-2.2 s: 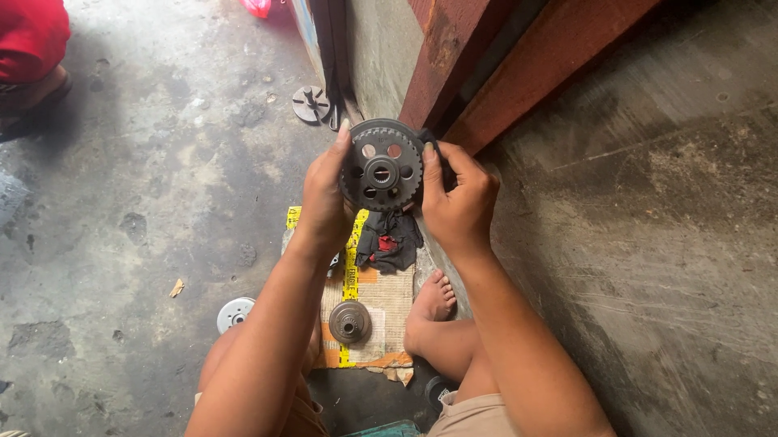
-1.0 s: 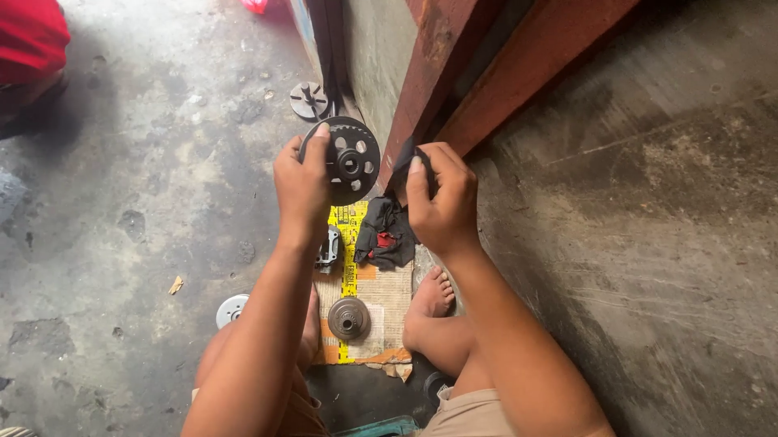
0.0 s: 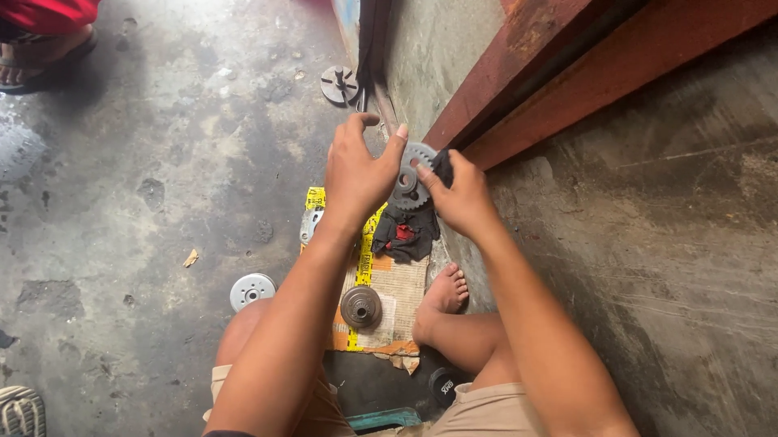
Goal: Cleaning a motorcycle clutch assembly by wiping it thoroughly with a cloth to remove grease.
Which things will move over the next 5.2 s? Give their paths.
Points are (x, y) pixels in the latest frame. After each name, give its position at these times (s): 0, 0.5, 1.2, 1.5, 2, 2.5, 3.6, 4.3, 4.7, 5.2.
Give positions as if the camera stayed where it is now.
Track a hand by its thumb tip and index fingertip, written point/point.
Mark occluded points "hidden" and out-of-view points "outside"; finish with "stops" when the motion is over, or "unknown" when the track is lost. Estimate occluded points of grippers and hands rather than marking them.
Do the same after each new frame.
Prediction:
dark metal gear with round holes: (410, 177) (389, 236) (396, 230) stops
small black wiping cloth: (442, 168) (407, 222) (389, 191) (377, 188) (339, 207) (293, 241) (359, 165) (470, 161) (462, 149) (414, 170)
round silver clutch assembly: (253, 294) (253, 294) (253, 294) (253, 294) (253, 294) (253, 294) (271, 196) (379, 129) (395, 145) (370, 141)
left hand: (404, 131)/(376, 124) (410, 134)/(386, 128) (342, 111)/(341, 106) (306, 157)/(297, 156) (280, 288)/(255, 283) (299, 297)/(259, 275) (262, 182)/(268, 167) (307, 107)/(376, 93) (335, 120)/(403, 98) (315, 125)/(363, 112)
right hand: (419, 172)/(431, 166) (394, 230)/(406, 222) (390, 206)/(386, 184) (376, 201)/(367, 158) (353, 211)/(337, 178) (296, 243)/(288, 229) (365, 173)/(365, 167) (466, 155)/(472, 166) (458, 164)/(454, 159) (414, 203)/(402, 185)

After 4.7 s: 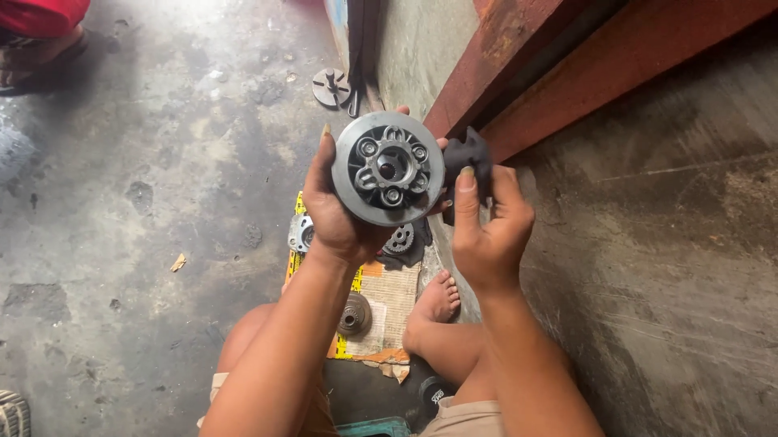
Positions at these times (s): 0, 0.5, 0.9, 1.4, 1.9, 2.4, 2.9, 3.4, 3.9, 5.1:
small black wiping cloth: (467, 164) (414, 186) (465, 186) (425, 193) (426, 165) (415, 170) (417, 173) (429, 167) (417, 180) (415, 162)
round silver clutch assembly: (387, 168) (360, 159) (360, 159) (371, 161) (373, 160) (370, 155) (372, 159) (388, 165) (377, 160) (393, 170)
left hand: (326, 134)/(402, 108) (308, 137)/(359, 122) (292, 132)/(367, 107) (311, 133)/(362, 113) (312, 145)/(352, 125) (306, 137)/(349, 120) (306, 138)/(354, 125) (326, 140)/(371, 127) (309, 140)/(354, 124) (341, 143)/(375, 135)
right hand: (462, 181)/(458, 175) (413, 222)/(400, 203) (501, 189)/(464, 198) (454, 203)/(413, 182) (413, 206)/(408, 177) (412, 211)/(403, 180) (434, 206)/(414, 183) (442, 195)/(426, 172) (420, 199)/(415, 195) (407, 206)/(399, 175)

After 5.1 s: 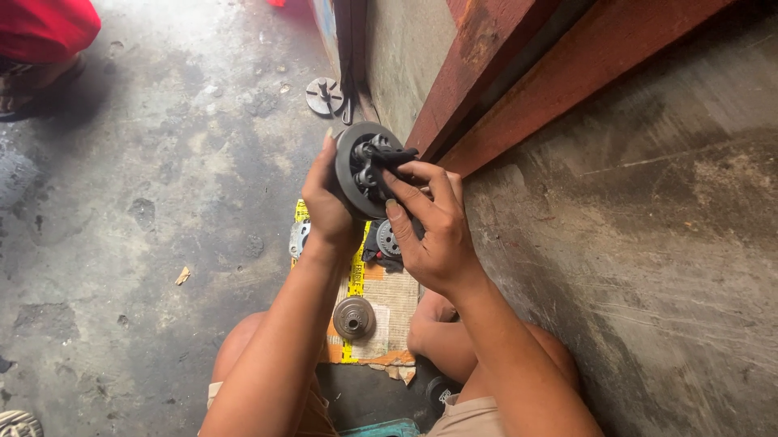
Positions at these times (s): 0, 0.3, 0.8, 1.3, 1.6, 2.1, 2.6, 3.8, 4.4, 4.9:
small black wiping cloth: (393, 161) (395, 165) (401, 159) (402, 148) (393, 157) (392, 161) (395, 154) (402, 150) (412, 161) (436, 167)
round silver clutch assembly: (368, 170) (366, 166) (370, 168) (378, 176) (378, 176) (374, 176) (379, 178) (382, 181) (385, 189) (383, 178)
left hand: (321, 148)/(354, 138) (310, 141)/(352, 131) (320, 146)/(352, 132) (346, 146)/(377, 131) (349, 147)/(377, 130) (350, 147)/(382, 132) (358, 148)/(389, 133) (354, 145)/(388, 129) (373, 164)/(401, 138) (348, 154)/(380, 124)
right hand: (388, 205)/(378, 175) (403, 195)/(394, 182) (409, 190)/(399, 171) (406, 189)/(396, 155) (403, 192)/(389, 164) (401, 194)/(386, 168) (404, 190)/(395, 154) (422, 185)/(401, 155) (412, 180)/(408, 178) (446, 171)/(431, 171)

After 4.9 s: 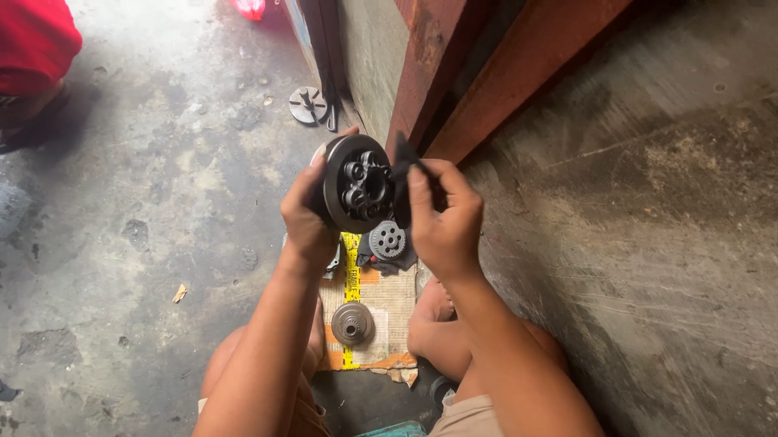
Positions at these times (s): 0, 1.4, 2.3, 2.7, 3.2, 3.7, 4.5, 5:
small black wiping cloth: (406, 168) (386, 194) (382, 176) (385, 185) (392, 175) (377, 171) (378, 179) (389, 182)
round silver clutch assembly: (357, 183) (355, 184) (361, 199) (363, 210) (363, 198) (362, 195) (356, 189) (363, 187)
left hand: (317, 163)/(350, 129) (338, 167)/(360, 140) (345, 175)/(371, 150) (346, 177)/(379, 161) (335, 168)/(368, 150) (345, 166)/(370, 147) (337, 163)/(358, 144) (355, 165)/(363, 142)
right hand: (416, 171)/(402, 172) (394, 199)/(376, 188) (386, 199)/(379, 190) (389, 206)/(378, 199) (390, 197)/(387, 195) (387, 188)/(378, 186) (396, 199)/(374, 191) (387, 197)/(385, 189)

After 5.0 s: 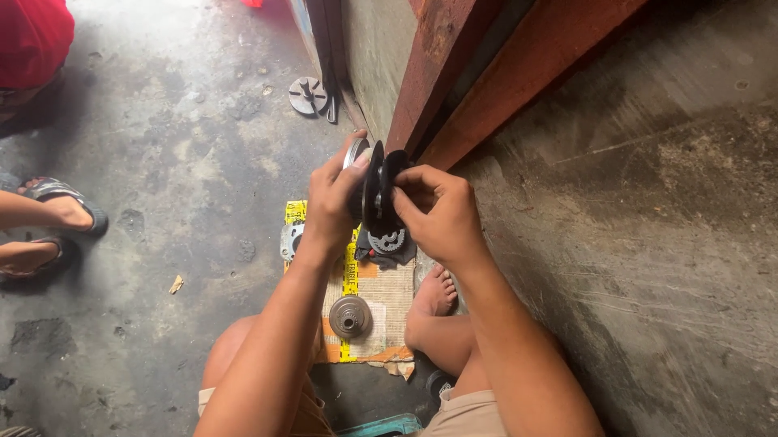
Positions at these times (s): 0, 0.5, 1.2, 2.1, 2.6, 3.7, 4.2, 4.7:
left hand: (362, 160)/(369, 136) (360, 160)/(375, 142) (360, 155)/(369, 137) (363, 154)/(366, 133) (362, 157)/(363, 123) stops
right hand: (393, 193)/(391, 185) (399, 190)/(389, 188) (397, 187)/(389, 183) (395, 185)/(388, 183) (389, 185)/(389, 186) (394, 190)/(387, 200) stops

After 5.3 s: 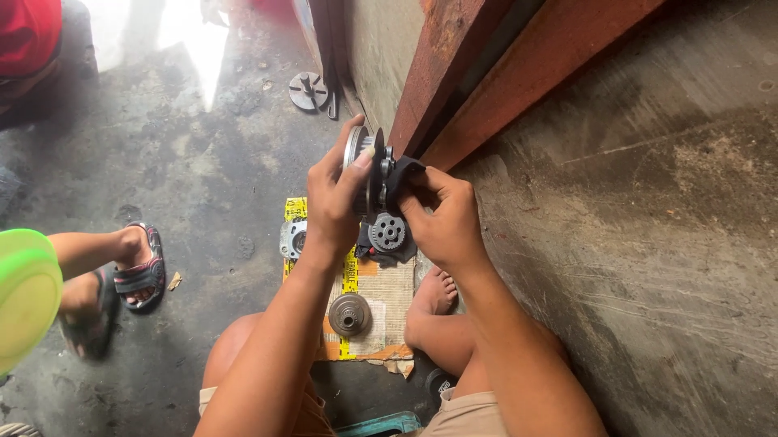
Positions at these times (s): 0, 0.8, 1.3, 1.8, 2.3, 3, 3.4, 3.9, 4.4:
small black wiping cloth: (402, 176) (402, 175) (398, 173) (403, 196) (398, 180) (430, 173) (407, 179) (390, 159) (395, 166)
round silver clutch assembly: (368, 172) (368, 172) (375, 188) (380, 196) (380, 195) (385, 194) (384, 192) (375, 183) (378, 189)
left hand: (364, 163)/(364, 117) (367, 158)/(370, 118) (377, 163)/(395, 150) (391, 169)/(397, 160) (382, 165)/(398, 166) (379, 166)/(405, 153) (373, 169)/(399, 161) (360, 154)/(380, 138) (368, 159)/(390, 144)
right hand: (397, 187)/(391, 196) (394, 189)/(391, 195) (395, 185)/(407, 180) (394, 193)/(396, 187) (397, 184)/(393, 185) (442, 148)/(434, 146) (411, 171)/(405, 170) (404, 168)/(391, 157) (407, 160)/(394, 164)

